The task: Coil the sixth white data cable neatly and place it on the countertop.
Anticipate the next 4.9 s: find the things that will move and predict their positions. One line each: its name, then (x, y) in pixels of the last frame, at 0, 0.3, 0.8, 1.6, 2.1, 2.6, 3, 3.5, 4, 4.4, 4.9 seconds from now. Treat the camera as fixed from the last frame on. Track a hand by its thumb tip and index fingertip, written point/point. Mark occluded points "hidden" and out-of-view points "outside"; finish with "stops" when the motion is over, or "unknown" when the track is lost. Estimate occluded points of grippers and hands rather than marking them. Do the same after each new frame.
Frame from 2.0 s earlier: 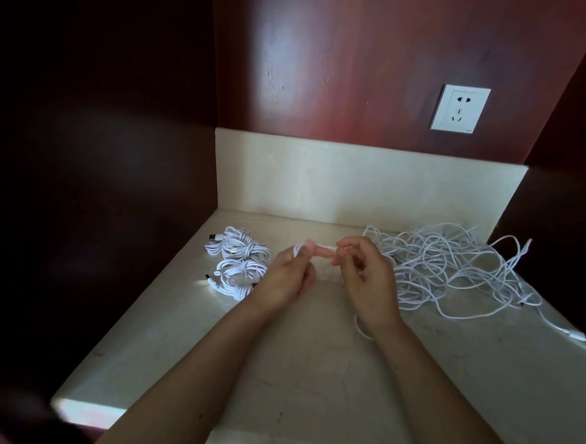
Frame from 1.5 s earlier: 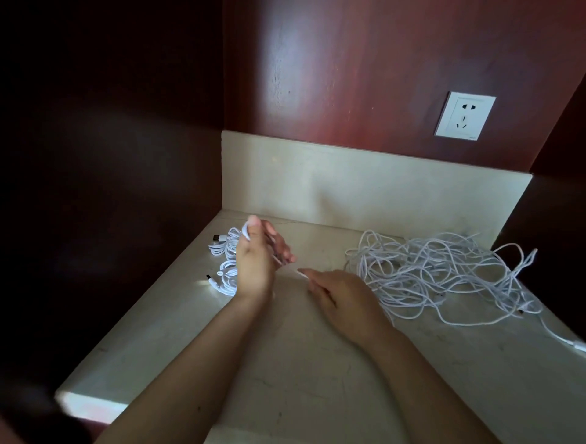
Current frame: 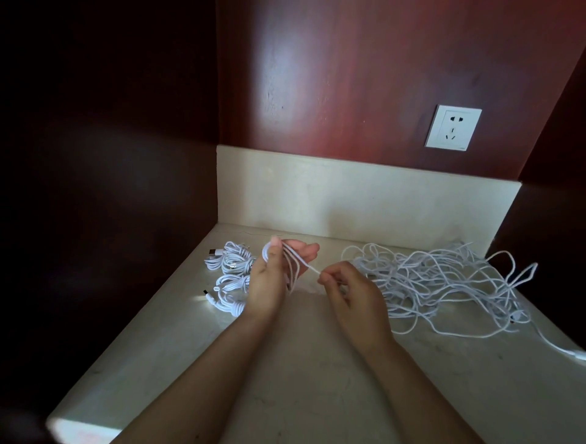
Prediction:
white data cable: (287, 259) (257, 259) (282, 281) (324, 290) (299, 252) (272, 251) (262, 248) (312, 297) (308, 264) (284, 255) (292, 257)
left hand: (278, 237)/(304, 249) (238, 231)/(260, 248) (271, 235)/(276, 257) (352, 280)/(331, 296) (305, 237)/(329, 240) (256, 222)/(275, 237) (271, 238)/(276, 250) (327, 244)/(333, 296) (319, 248)/(330, 279) (269, 225)/(295, 237) (306, 242)/(300, 267)
right hand: (324, 275)/(323, 278) (320, 285)/(319, 289) (331, 272)/(324, 273) (345, 268)/(339, 268) (347, 266)/(344, 267) (326, 280)/(325, 288) (315, 289)/(310, 296) (328, 276)/(334, 277) (345, 267)/(344, 270) (319, 290)/(316, 293) (326, 298)/(325, 301)

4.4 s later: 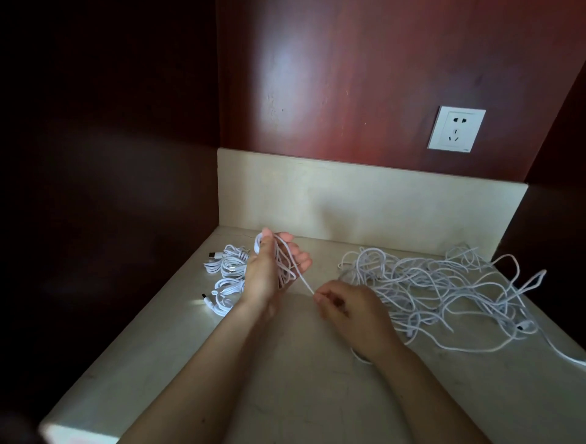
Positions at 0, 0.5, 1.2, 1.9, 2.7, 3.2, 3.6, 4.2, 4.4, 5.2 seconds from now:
white data cable: (282, 259) (290, 261) (309, 275) (252, 246) (313, 282) (278, 246) (279, 256) (315, 285) (315, 289) (331, 292)
left hand: (267, 228)/(293, 240) (305, 246)/(299, 271) (327, 259)/(322, 294) (258, 226)/(274, 248) (340, 276)/(334, 303) (293, 227)/(318, 233) (287, 240)/(310, 255) (336, 277)/(336, 303) (323, 311)/(325, 305) (341, 302)/(343, 304)
right hand: (317, 295)/(315, 298) (325, 303)/(323, 307) (341, 273)/(339, 270) (308, 305)/(311, 313) (337, 276)/(335, 275) (335, 280)/(327, 290) (319, 288)/(324, 299) (339, 281)/(330, 259) (333, 284)/(321, 282) (333, 301)/(330, 287)

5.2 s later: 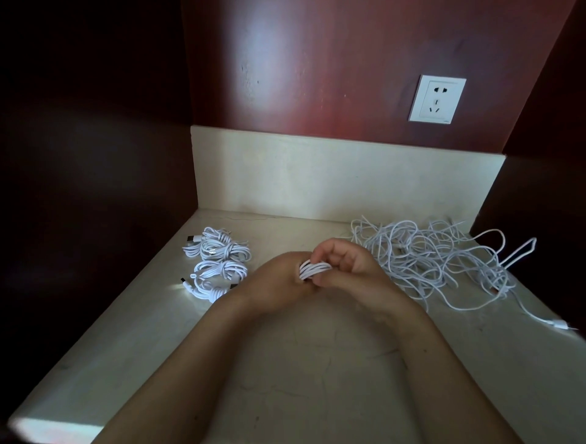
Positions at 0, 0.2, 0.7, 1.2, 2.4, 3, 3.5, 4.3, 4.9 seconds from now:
white data cable: (313, 269) (313, 268) (321, 256) (306, 269) (320, 277) (293, 247) (311, 274) (309, 273) (311, 247)
left hand: (323, 279)/(326, 281) (322, 274)/(315, 284) (314, 233)/(304, 253) (305, 242)/(289, 267) (316, 239)/(309, 264) (279, 215)/(272, 241) (305, 231)/(296, 260) (309, 239)/(296, 257) (301, 215)/(305, 240)
right hand: (314, 277)/(311, 264) (315, 277)/(313, 263) (324, 263)/(329, 246) (328, 260)/(333, 244) (313, 250)/(321, 257) (284, 278)/(283, 296) (312, 253)/(309, 260) (311, 250)/(309, 258) (314, 253)/(312, 255)

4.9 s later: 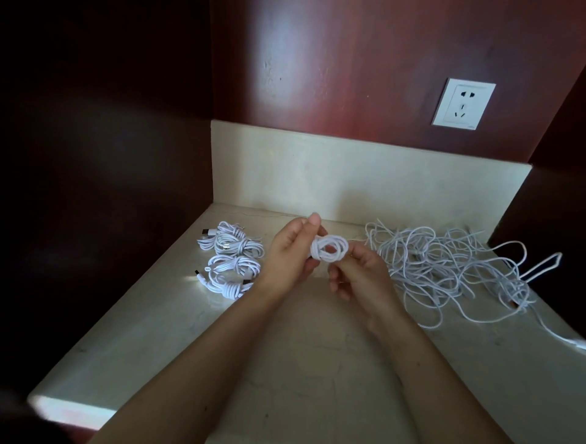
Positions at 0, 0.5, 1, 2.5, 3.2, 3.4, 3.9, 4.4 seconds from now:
white data cable: (326, 248) (323, 252) (326, 256) (317, 256) (324, 259) (322, 260) (234, 307) (223, 309)
left hand: (318, 215)/(321, 240) (325, 230)/(305, 251) (320, 232)/(314, 239) (307, 233)/(301, 258) (340, 254)/(323, 261) (333, 269)/(326, 256) (237, 323)/(238, 294) (210, 320)/(232, 301)
right hand: (329, 254)/(327, 256) (320, 253)/(311, 255) (323, 261)/(315, 250) (324, 256)/(327, 254) (335, 257)/(334, 248) (330, 268)/(329, 253) (259, 317)/(247, 304) (254, 328)/(230, 321)

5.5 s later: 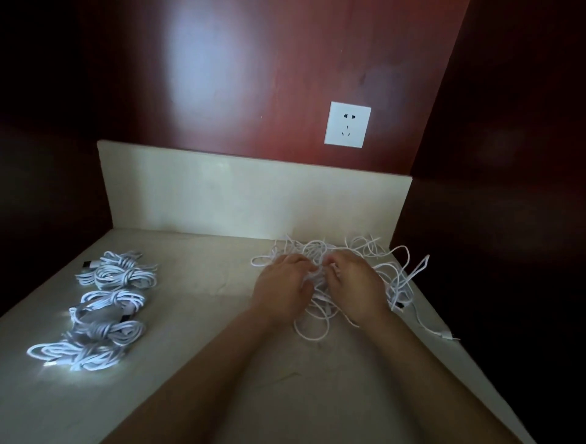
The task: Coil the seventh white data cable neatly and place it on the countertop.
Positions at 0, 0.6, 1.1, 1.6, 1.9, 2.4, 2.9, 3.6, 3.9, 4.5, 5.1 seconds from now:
white data cable: hidden (305, 262) (340, 246) (344, 241) (301, 266) (260, 260) (265, 243) (301, 239) (292, 230) (249, 230) (296, 255)
left hand: (309, 280)/(318, 263) (300, 271)/(304, 237) (321, 282)/(317, 281) (313, 272)/(313, 275) (301, 242)/(316, 258) (250, 249)/(250, 267) (218, 228)/(231, 241) (300, 260)/(301, 258) (294, 249)/(298, 253) (254, 241)/(259, 247) (274, 250)/(279, 265)
right hand: (328, 265)/(323, 264) (307, 265)/(314, 277) (352, 238)/(347, 244) (362, 240)/(355, 242) (311, 274)/(301, 265) (260, 277)/(250, 260) (316, 265)/(310, 269) (299, 263)/(293, 283) (292, 262)/(292, 278) (317, 263)/(306, 255) (314, 249)/(302, 247)

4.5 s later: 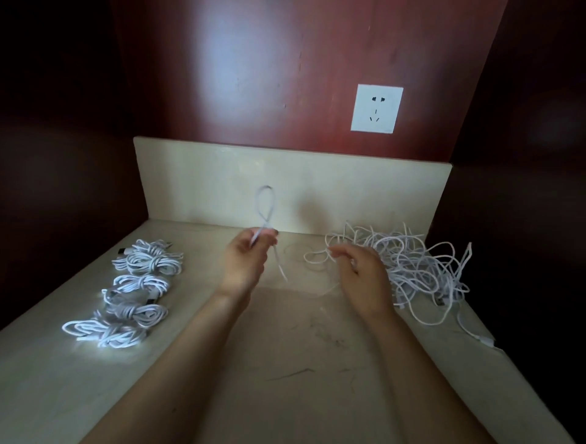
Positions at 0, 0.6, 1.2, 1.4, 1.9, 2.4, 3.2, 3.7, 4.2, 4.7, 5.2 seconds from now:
white data cable: (266, 220) (315, 247) (278, 258) (270, 259) (267, 266) (261, 269) (257, 272) (255, 269) (265, 275) (288, 283) (280, 247)
left hand: (271, 231)/(277, 237) (291, 241)/(296, 256) (264, 228)/(281, 223) (260, 227)/(276, 221) (259, 233)/(269, 221) (249, 229)/(255, 236) (248, 219)/(263, 232) (238, 219)/(252, 225) (260, 230)/(267, 250) (309, 262)/(298, 287) (266, 229)/(293, 240)
right hand: (337, 256)/(327, 248) (334, 241)/(321, 239) (289, 269)/(286, 274) (282, 282)/(270, 274) (282, 288)/(264, 278) (273, 289)/(293, 305) (278, 295)/(289, 309) (273, 296)/(297, 312) (275, 286)/(275, 295) (305, 260)/(309, 258) (306, 258)/(303, 261)

